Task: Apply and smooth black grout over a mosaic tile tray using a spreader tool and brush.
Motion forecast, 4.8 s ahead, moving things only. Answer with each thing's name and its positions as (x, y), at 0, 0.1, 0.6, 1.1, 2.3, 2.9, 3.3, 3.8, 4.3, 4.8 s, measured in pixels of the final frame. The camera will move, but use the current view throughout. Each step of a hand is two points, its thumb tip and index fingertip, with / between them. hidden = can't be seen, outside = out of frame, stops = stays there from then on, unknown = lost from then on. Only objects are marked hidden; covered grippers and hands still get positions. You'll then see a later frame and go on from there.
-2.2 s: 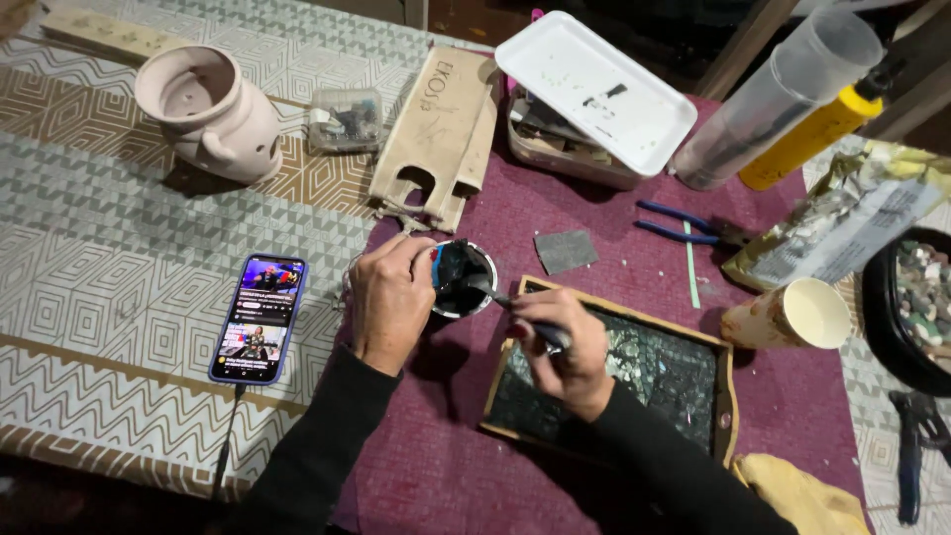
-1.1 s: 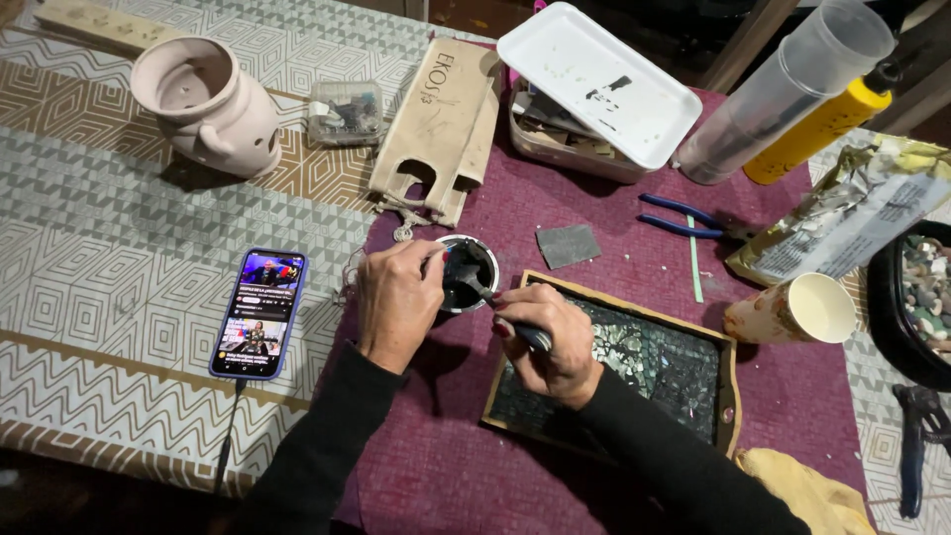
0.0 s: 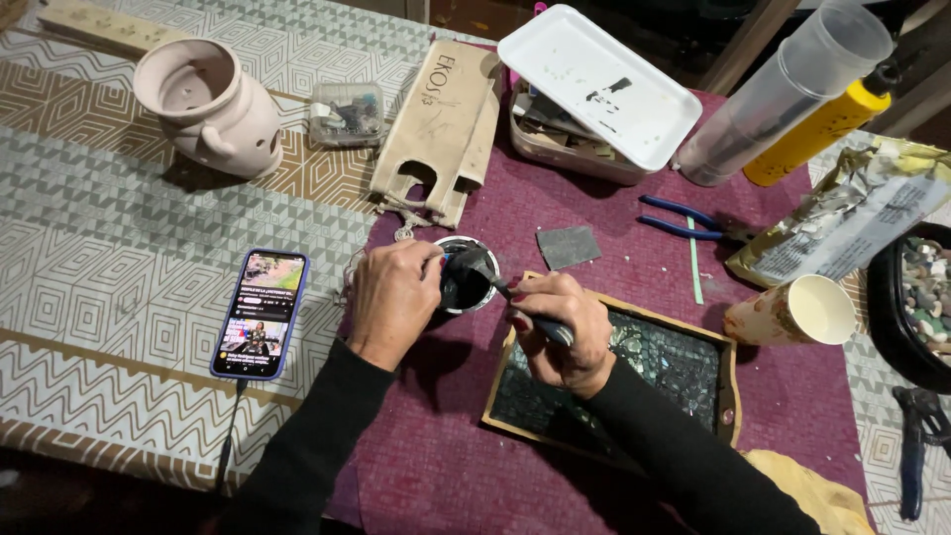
dark-handled metal spoon: (514, 300) (511, 305) (512, 301) (508, 301) (533, 286) (537, 293) (521, 322) (527, 316) (535, 300) (486, 288)
blue plastic spreader card: (449, 265) (449, 266) (449, 268) (448, 270) (435, 293) (441, 252) (593, 93) (575, 110) (565, 111) (565, 111)
left hand: (434, 260)/(440, 258) (435, 260)/(443, 260) (435, 265)/(440, 263) (435, 263)/(439, 261) (427, 325)/(432, 319) (413, 274)/(422, 260) (568, 98)/(563, 87) (552, 100)/(548, 99) (537, 94)/(526, 82) (365, 248)/(382, 219)
right hand: (510, 311)/(510, 300) (507, 322)/(504, 309) (509, 315)/(506, 302) (505, 314)/(502, 299) (552, 303)/(546, 290) (552, 299)/(544, 291) (525, 336)/(516, 315) (522, 327)/(523, 308) (535, 311)/(534, 294) (486, 298)/(482, 279)

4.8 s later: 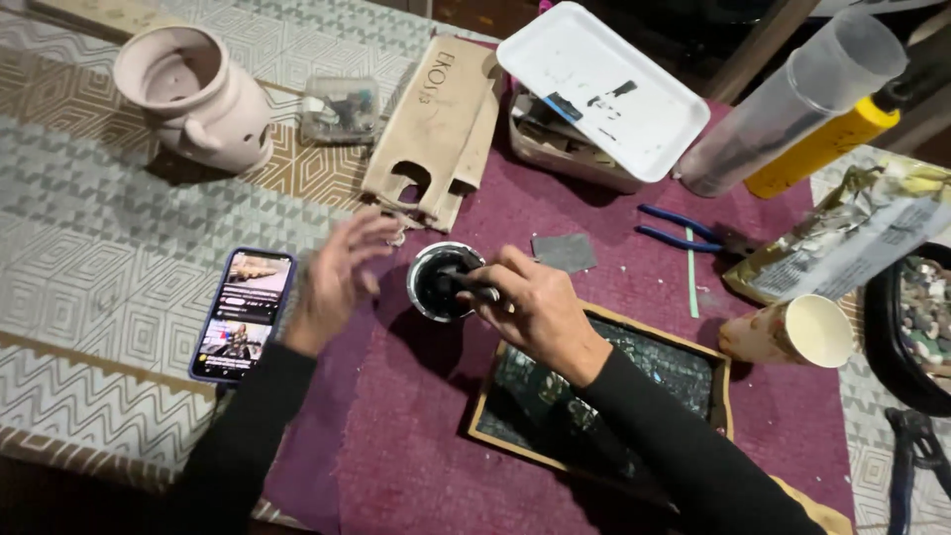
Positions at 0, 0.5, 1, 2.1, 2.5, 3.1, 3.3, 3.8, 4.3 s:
white plastic tub of black grout: (444, 281) (459, 291) (475, 324) (536, 236) (500, 220) (524, 257) (542, 275) (554, 270) (557, 270)
dark-handled metal spoon: (475, 287) (478, 314) (491, 331) (606, 215) (568, 174) (570, 217) (583, 227) (577, 219) (588, 211)
patterned paper cup: (794, 333) (794, 333) (794, 333) (794, 333) (805, 335) (829, 340) (825, 318) (713, 257) (642, 240)
left hand: (356, 240)/(375, 211) (443, 343)/(422, 250) (460, 349)/(466, 266) (565, 298)/(531, 208) (549, 288)/(524, 223) (555, 312)/(525, 239) (568, 319)/(532, 238) (561, 307)/(523, 242) (549, 309)/(527, 240)
right hand: (475, 297)/(472, 278) (484, 333)/(477, 318) (513, 360)/(491, 344) (887, 353)/outside (767, 352)/(905, 328) (771, 355)/(887, 319) (755, 337)/(878, 289) (650, 291)/(748, 211) (608, 285)/(660, 193)

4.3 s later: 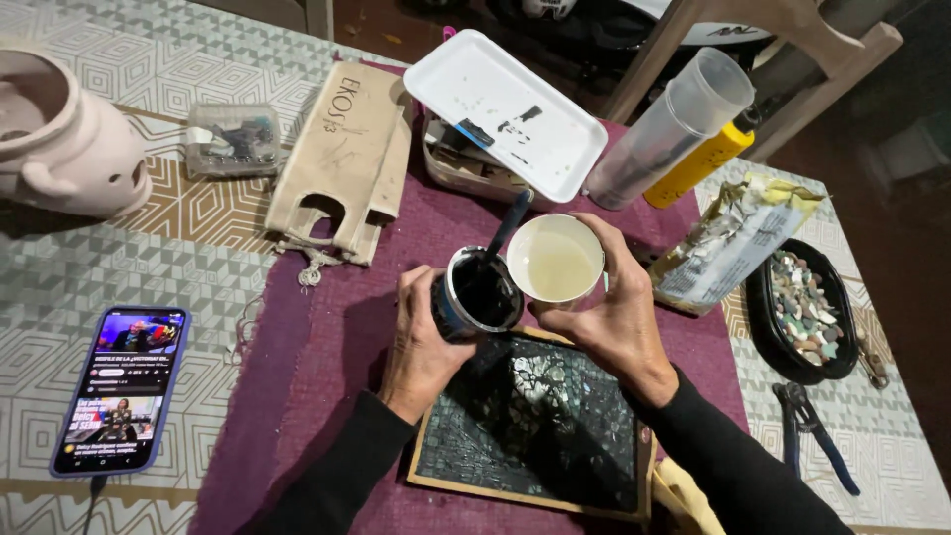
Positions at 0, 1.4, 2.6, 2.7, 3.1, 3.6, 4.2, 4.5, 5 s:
white plastic tub of black grout: (478, 293) (467, 294) (417, 273) (421, 275) (469, 324) (468, 318) (484, 342) stops
dark-handled metal spoon: (502, 235) (518, 197) (427, 221) (431, 224) (496, 274) (518, 357) (521, 365) (514, 390) (520, 374)
patterned paper cup: (556, 262) (520, 253) (726, 339) (724, 338) (739, 343) stops
left hand: (476, 335)/(446, 269) (464, 330)/(444, 271) (464, 326)/(425, 273) (466, 331)/(433, 276) (485, 376)/(463, 288) (470, 344)/(461, 287) (484, 368)/(478, 304) (479, 364)/(479, 303) (481, 376)/(477, 305)
right hand: (530, 308)/(568, 218) (513, 302)/(530, 201) (683, 351)/(754, 325) (682, 355)/(759, 323) (570, 314)/(601, 229) (536, 379)/(518, 348) (536, 386)/(517, 370) (521, 411)/(503, 384) (535, 406)/(517, 383)

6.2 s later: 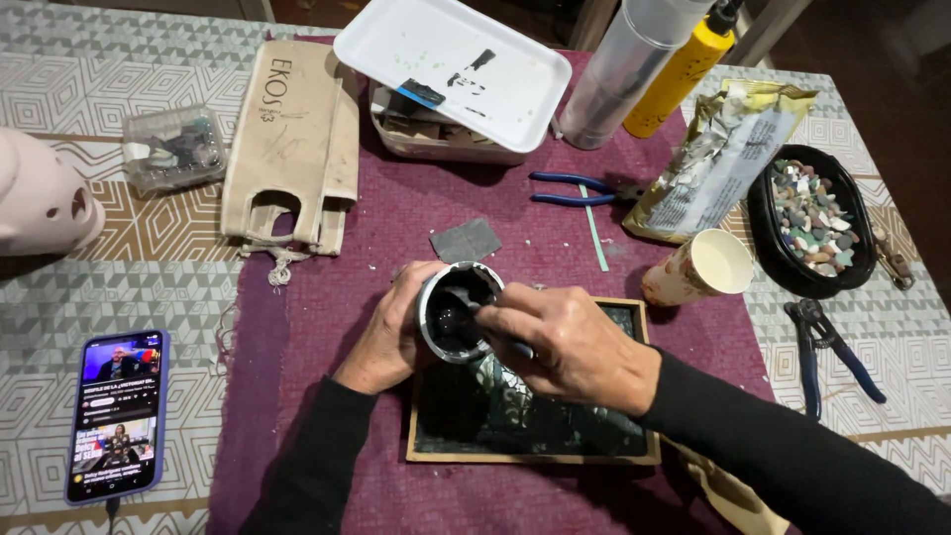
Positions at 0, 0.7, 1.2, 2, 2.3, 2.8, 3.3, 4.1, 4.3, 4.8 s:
white plastic tub of black grout: (461, 312) (459, 315) (460, 313) (457, 299) (458, 310) (460, 303) (466, 294) (468, 281) (463, 280) (458, 284)
dark-handled metal spoon: (484, 317) (499, 346) (476, 311) (488, 348) (487, 302) (496, 315) (499, 321) (500, 315) (492, 297) (480, 297)
left hand: (454, 329)/(451, 270) (458, 326)/(453, 271) (444, 328)/(451, 269) (451, 321)/(436, 258) (455, 332)/(448, 268) (457, 325)/(440, 259) (435, 322)/(439, 261) (449, 317)/(436, 253) (455, 325)/(430, 252) (445, 311)/(431, 258)
right hand: (499, 338)/(480, 326) (518, 368)/(491, 353) (504, 336)/(486, 326) (505, 363)/(483, 341) (499, 326)/(482, 310) (499, 324)/(482, 311) (524, 354)/(488, 327) (495, 335)/(476, 304) (497, 321)/(477, 284) (484, 317)/(455, 288)

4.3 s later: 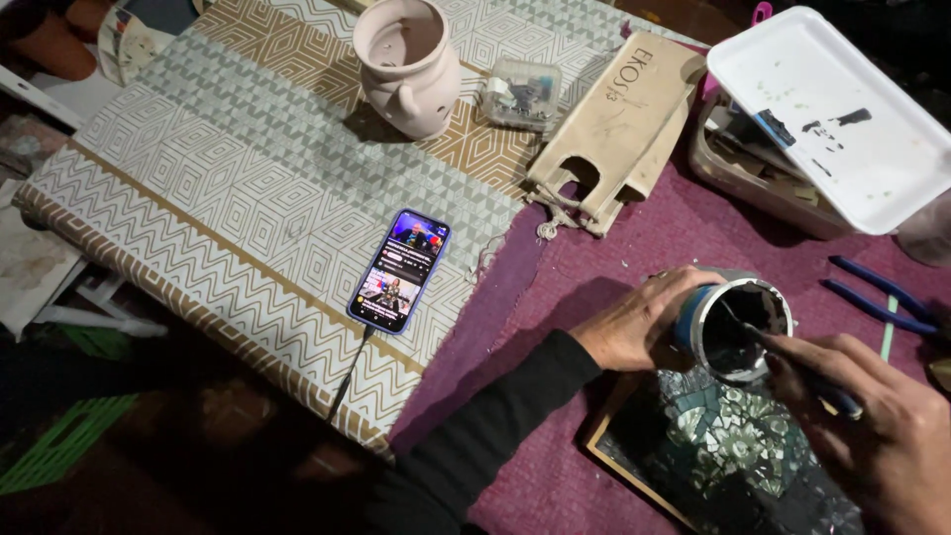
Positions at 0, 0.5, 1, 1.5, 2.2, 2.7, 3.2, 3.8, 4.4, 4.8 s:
white plastic tub of black grout: (736, 328) (735, 329) (724, 339) (716, 350) (719, 354) (725, 357) (728, 358) (721, 351) (719, 357) (728, 359)
dark-handled metal spoon: (788, 361) (792, 355) (756, 395) (778, 400) (800, 404) (811, 397) (812, 388) (826, 389) (803, 381) (792, 385)
left hand: (692, 364)/(723, 286) (698, 347)/(726, 291) (700, 361)/(738, 300) (699, 389)/(734, 306) (705, 395)/(736, 311) (710, 390)/(742, 312) (702, 386)/(754, 315) (710, 392)/(741, 307) (705, 392)/(740, 314) (712, 394)/(750, 316)
right hand: (779, 387)/(775, 340) (781, 376)/(767, 332) (760, 424)/(756, 381) (775, 427)/(770, 389) (802, 421)/(789, 394) (811, 411)/(798, 388) (803, 406)/(811, 373) (822, 408)/(808, 376) (813, 426)/(786, 387) (821, 421)/(781, 391)

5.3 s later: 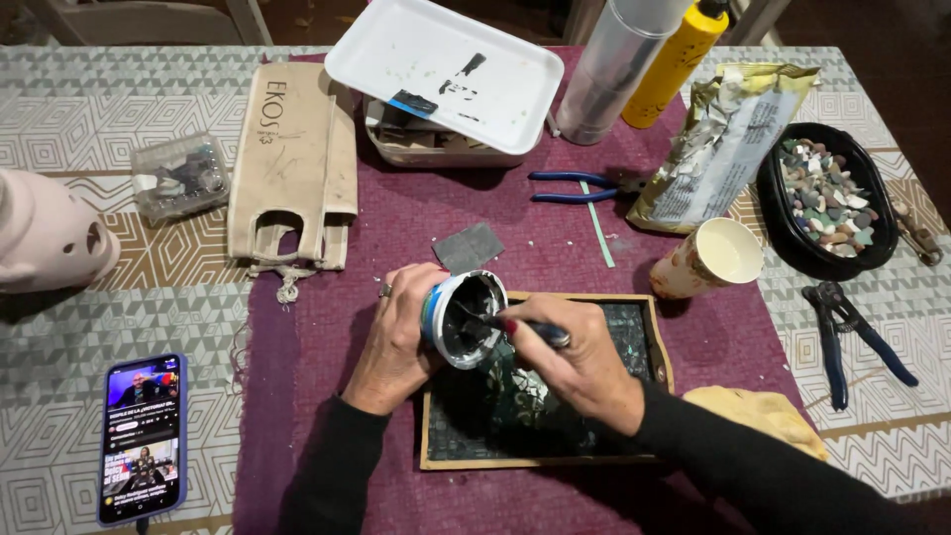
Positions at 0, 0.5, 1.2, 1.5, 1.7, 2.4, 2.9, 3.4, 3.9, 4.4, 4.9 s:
white plastic tub of black grout: (464, 318) (453, 301) (438, 300) (440, 303) (445, 307) (444, 295) (446, 301) (460, 320) stops
dark-handled metal spoon: (510, 324) (508, 324) (491, 341) (500, 345) (482, 336) (512, 315) (500, 342) (492, 357) (498, 337) (483, 320) (483, 329)
left hand: (465, 333)/(451, 273) (471, 333)/(418, 262) (454, 331)/(411, 262) (452, 325)/(412, 261) (455, 327)/(419, 264) (458, 332)/(410, 257) (462, 332)/(420, 266) (459, 336)/(438, 275) stops
right hand: (509, 324)/(497, 323) (535, 327)/(513, 315) (530, 394)/(518, 365) (526, 389)/(515, 361) (515, 383)/(497, 354) (556, 325)/(533, 310) (528, 387)/(519, 358) (508, 383)/(489, 355) (514, 365)/(496, 335) (511, 346)/(482, 329) (509, 356)/(484, 343)

